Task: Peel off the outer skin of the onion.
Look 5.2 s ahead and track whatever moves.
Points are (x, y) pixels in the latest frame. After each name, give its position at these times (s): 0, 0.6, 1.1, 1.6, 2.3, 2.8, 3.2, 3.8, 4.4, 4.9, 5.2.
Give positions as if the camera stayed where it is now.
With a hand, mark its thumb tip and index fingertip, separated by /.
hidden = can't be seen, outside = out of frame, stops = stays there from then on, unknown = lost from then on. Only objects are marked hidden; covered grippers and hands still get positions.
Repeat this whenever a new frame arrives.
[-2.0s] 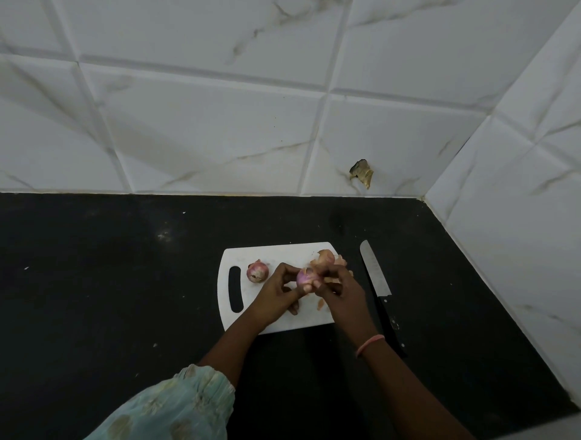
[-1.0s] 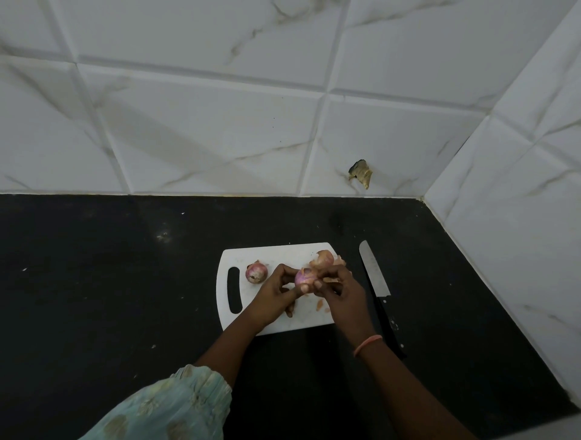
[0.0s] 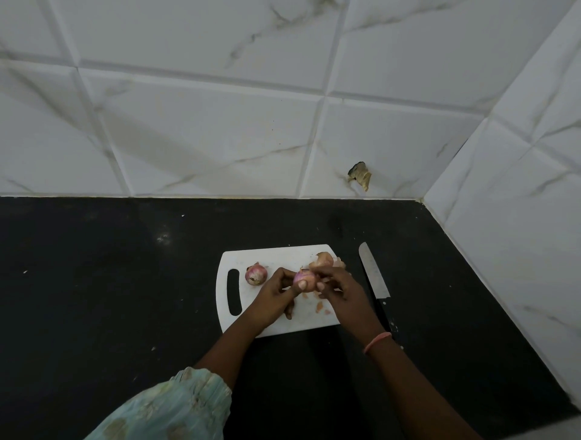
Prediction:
left hand: (305, 282)/(299, 282) (305, 280)/(298, 283) (303, 277)/(295, 277) (303, 282)/(291, 278) (305, 286)/(293, 279) (308, 283)/(294, 277) (302, 268)/(308, 277) (301, 273)/(301, 279) stops
right hand: (318, 285)/(315, 270) (322, 282)/(318, 277) (340, 284)/(335, 280) (308, 289)/(309, 277) (309, 291)/(311, 275) (316, 283)/(312, 278) (324, 281)/(316, 276) (318, 286)/(314, 274) (299, 296)/(304, 288) (302, 293)/(303, 285) (309, 290)/(306, 289)

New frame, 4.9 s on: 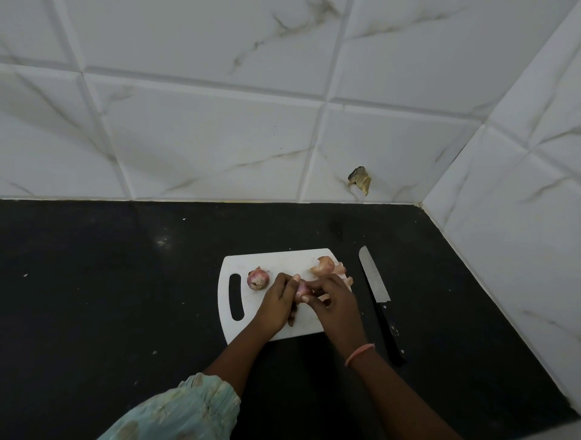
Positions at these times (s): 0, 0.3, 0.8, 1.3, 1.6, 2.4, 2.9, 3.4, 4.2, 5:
left hand: (297, 276)/(297, 290) (298, 277)/(297, 290) (296, 277)/(295, 288) (285, 277)/(300, 283) (292, 279)/(302, 279) (295, 283)/(301, 278) (293, 284)/(299, 279) (294, 281)/(298, 277) (288, 286)/(296, 277) (289, 289)/(296, 272)
right hand: (304, 297)/(304, 289) (310, 293)/(308, 292) (313, 302)/(310, 303) (315, 294)/(313, 284) (302, 291)/(305, 290) (301, 289)/(310, 297) (301, 288)/(310, 301) (305, 289)/(304, 287) (316, 292)/(318, 294) (304, 287)/(305, 290)

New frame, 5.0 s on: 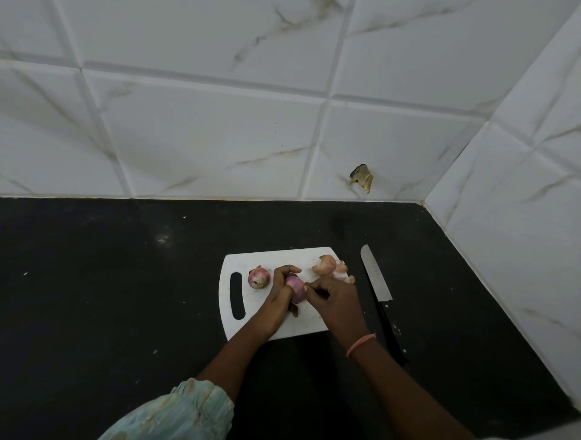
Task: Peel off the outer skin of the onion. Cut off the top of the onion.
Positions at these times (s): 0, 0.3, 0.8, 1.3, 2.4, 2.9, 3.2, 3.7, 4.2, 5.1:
black-handled kitchen knife: (384, 298) (384, 298) (384, 298) (384, 298) (384, 298) (384, 298) (384, 298) (384, 298) (378, 274) (312, 296)
left hand: (290, 288)/(297, 271) (292, 289)/(298, 274) (290, 290)/(297, 275) (294, 286)/(299, 276) (292, 294)/(301, 282) (296, 288)/(301, 282) (297, 289)/(302, 282) (297, 292)/(301, 281) (286, 280)/(296, 280) (281, 270)/(309, 302)
right hand: (305, 286)/(306, 289) (304, 291)/(304, 288) (305, 288)/(307, 295) (301, 290)/(303, 292) (314, 296)/(312, 296) (307, 296)/(306, 293) (309, 293)/(308, 295) (311, 287)/(313, 289) (364, 282)/(357, 291) (325, 317)/(331, 323)

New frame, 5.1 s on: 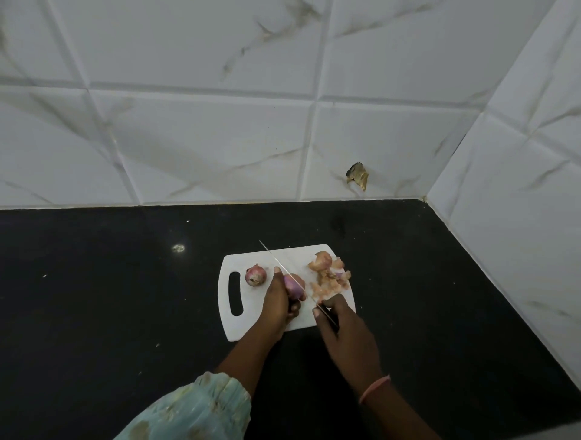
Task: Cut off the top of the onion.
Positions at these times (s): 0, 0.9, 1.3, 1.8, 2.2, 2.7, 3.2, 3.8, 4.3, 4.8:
partly peeled red onion: (294, 287) (301, 291) (301, 292) (303, 290) (304, 294) (304, 294) (297, 290) (297, 289) (298, 294) (300, 299)
black-handled kitchen knife: (304, 290) (313, 291) (318, 292) (311, 300) (327, 295) (324, 296) (314, 296) (306, 299) (350, 289) (342, 298)
left hand: (276, 267)/(304, 296) (285, 278)/(302, 285) (286, 276)/(303, 287) (290, 283)/(301, 294) (289, 276)/(304, 282) (287, 278)/(304, 287) (279, 280)/(298, 291) (280, 283)/(295, 292) (294, 278)/(304, 287) (316, 315)/(301, 278)
right hand: (315, 309)/(321, 315) (328, 316)/(330, 312) (333, 318)/(333, 316) (328, 326)/(330, 322) (341, 320)/(342, 318) (337, 320)/(339, 322) (327, 322)/(328, 323) (322, 324)/(323, 320) (358, 314)/(358, 314) (344, 313)/(344, 313)

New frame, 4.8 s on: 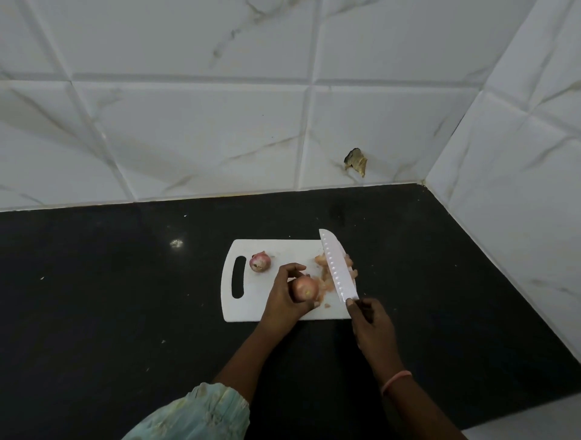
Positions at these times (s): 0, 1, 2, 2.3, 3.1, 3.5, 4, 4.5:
partly peeled red onion: (304, 289) (301, 283) (304, 283) (303, 282) (295, 277) (297, 278) (293, 276) (305, 271)
black-handled kitchen knife: (346, 286) (321, 281) (331, 276) (326, 281) (314, 279) (317, 275) (309, 281) (321, 277)
left hand: (320, 303)/(304, 267) (311, 296)/(295, 277) (304, 299)/(302, 271) (312, 295)/(302, 269) (292, 281)/(290, 263) (295, 282)/(291, 263) (296, 280)/(290, 263) (307, 286)/(294, 260)
right hand: (349, 300)/(349, 301) (330, 290)/(330, 300) (337, 285)/(334, 306) (331, 285)/(328, 307) (318, 281)/(319, 306) (323, 281)/(318, 300) (320, 284)/(318, 306) (327, 282)/(322, 299)

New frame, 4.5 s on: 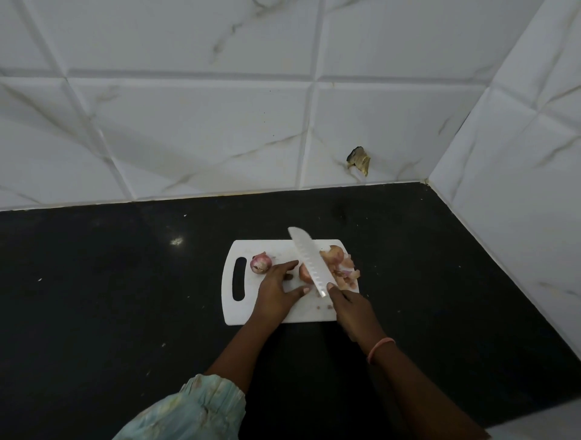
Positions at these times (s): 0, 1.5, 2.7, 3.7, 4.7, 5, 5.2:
black-handled kitchen knife: (323, 279) (312, 272) (316, 284) (315, 291) (343, 283) (337, 287) (333, 288)
left hand: (309, 289)/(296, 262) (296, 272)/(297, 265) (287, 279)/(293, 273) (291, 279)/(296, 261) (301, 280)/(296, 264) (297, 278)/(296, 266) (295, 276)/(296, 267)
right hand: (329, 284)/(324, 302) (324, 294)/(321, 296) (336, 304)/(336, 290) (334, 311)/(337, 298) (359, 307)/(362, 287) (355, 308)/(356, 290) (351, 310)/(352, 292)

